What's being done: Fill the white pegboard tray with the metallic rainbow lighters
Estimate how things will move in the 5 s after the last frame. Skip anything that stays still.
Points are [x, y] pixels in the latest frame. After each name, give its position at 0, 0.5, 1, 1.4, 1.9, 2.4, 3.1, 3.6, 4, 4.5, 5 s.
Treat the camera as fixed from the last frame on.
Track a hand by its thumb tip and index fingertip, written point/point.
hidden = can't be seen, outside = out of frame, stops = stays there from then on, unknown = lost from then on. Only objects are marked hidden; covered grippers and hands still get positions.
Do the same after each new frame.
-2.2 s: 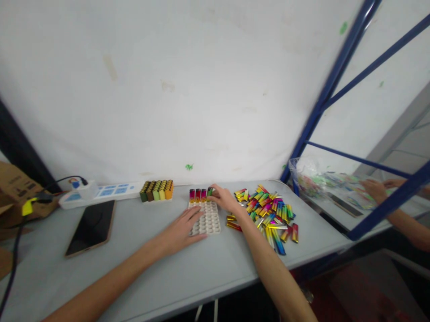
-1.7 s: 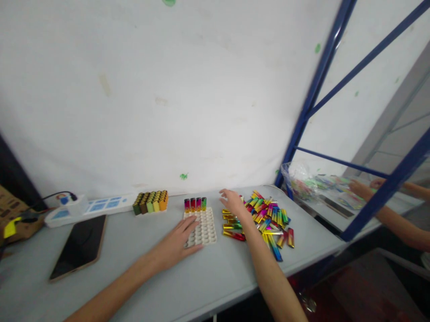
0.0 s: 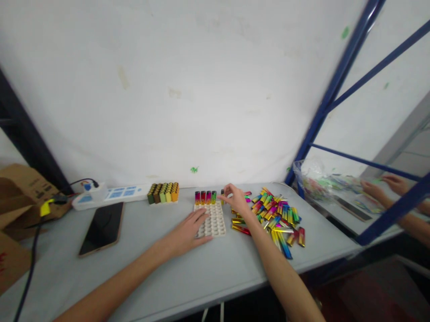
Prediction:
red-gold metallic lighter: hidden hidden hidden hidden [241, 198] [239, 191] [211, 191] [210, 200] [208, 198] [210, 195] [204, 200]
right hand: [217, 195]/[223, 194] [215, 195]/[220, 195] [214, 202]/[216, 194] [231, 191]/[230, 184] [245, 197]/[240, 193] [237, 191]/[236, 189] [213, 193]/[207, 188] [206, 204]/[206, 200] [204, 202]/[204, 201] [208, 196]/[209, 190] [204, 202]/[200, 196]

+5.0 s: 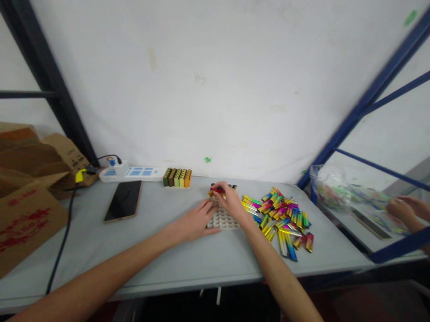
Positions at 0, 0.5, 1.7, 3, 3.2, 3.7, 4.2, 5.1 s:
green-gold metallic lighter: hidden hidden [248, 195] [224, 191] [219, 192] stops
blue-gold metallic lighter: hidden hidden hidden hidden hidden hidden [263, 189] [247, 189]
right hand: [215, 193]/[212, 186] [215, 196]/[208, 187] [249, 200]/[248, 197] [223, 193]/[223, 185] [221, 194]/[218, 188] [220, 193]/[215, 187] [262, 189]/[262, 188] [251, 195]/[247, 183]

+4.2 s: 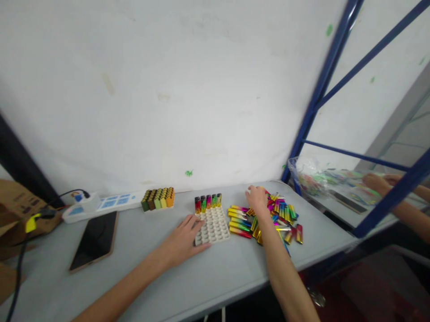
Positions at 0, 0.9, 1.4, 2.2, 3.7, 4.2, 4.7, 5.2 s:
blue-gold metallic lighter: [250, 191] [235, 195] [219, 194] [210, 201] stops
green-gold metallic lighter: hidden hidden hidden hidden [247, 194] [247, 194] [236, 186] [222, 194]
right hand: [249, 192]/[249, 191] [239, 200]/[234, 189] [218, 201]/[218, 193] [211, 204]/[210, 200] [251, 195]/[247, 194] [249, 195]/[246, 191] [235, 183]/[233, 179] [215, 197]/[215, 193]

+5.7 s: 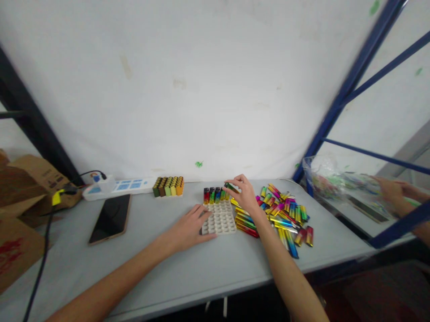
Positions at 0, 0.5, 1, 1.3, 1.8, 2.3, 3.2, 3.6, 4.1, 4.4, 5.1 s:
green-gold metallic lighter: [232, 187] [228, 190] [223, 194] stops
magenta-gold metallic lighter: hidden hidden hidden hidden [253, 196] [245, 194] [236, 186] [231, 192] [229, 195] stops
right hand: [224, 188]/[225, 183] [222, 192]/[225, 188] [220, 194]/[225, 194] [219, 196]/[225, 198] [249, 196]/[252, 192] [250, 197]/[245, 188] [232, 189]/[232, 190] [228, 195]/[230, 194] [228, 201]/[227, 192] [239, 200]/[236, 193] [240, 199]/[238, 198]

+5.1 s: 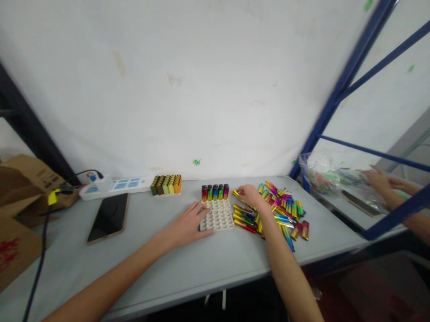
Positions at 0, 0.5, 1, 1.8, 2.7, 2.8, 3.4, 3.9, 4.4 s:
gold metallic lighter: [237, 194] [238, 182] [239, 175] [224, 181] [204, 196] stops
magenta-gold metallic lighter: hidden hidden hidden hidden [241, 193] [241, 193] [240, 191] [238, 178] [233, 178]
right hand: [238, 196]/[236, 195] [237, 182]/[234, 179] [235, 178]/[235, 173] [219, 186]/[219, 180] [204, 197]/[199, 189] [204, 197]/[200, 187] [241, 193]/[242, 191] [238, 180]/[237, 173] [232, 179]/[229, 175]

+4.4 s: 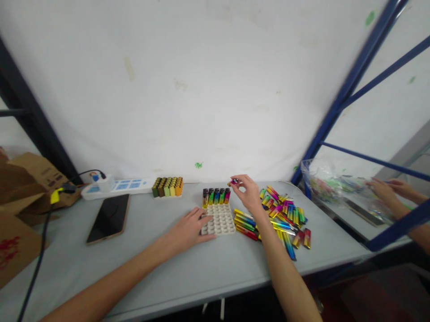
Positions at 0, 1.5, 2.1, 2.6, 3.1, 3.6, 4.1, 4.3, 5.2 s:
magenta-gold metallic lighter: [234, 182] [211, 199] stops
green-gold metallic lighter: hidden [254, 197] [246, 188] [227, 183] [221, 194] [217, 196] stops
right hand: [233, 183]/[231, 179] [256, 195]/[258, 193] [249, 190]/[246, 183] [226, 188]/[226, 182] [218, 196]/[216, 193] [217, 196]/[218, 193] [217, 195]/[218, 193] [217, 197]/[218, 194] [262, 192]/[264, 187]

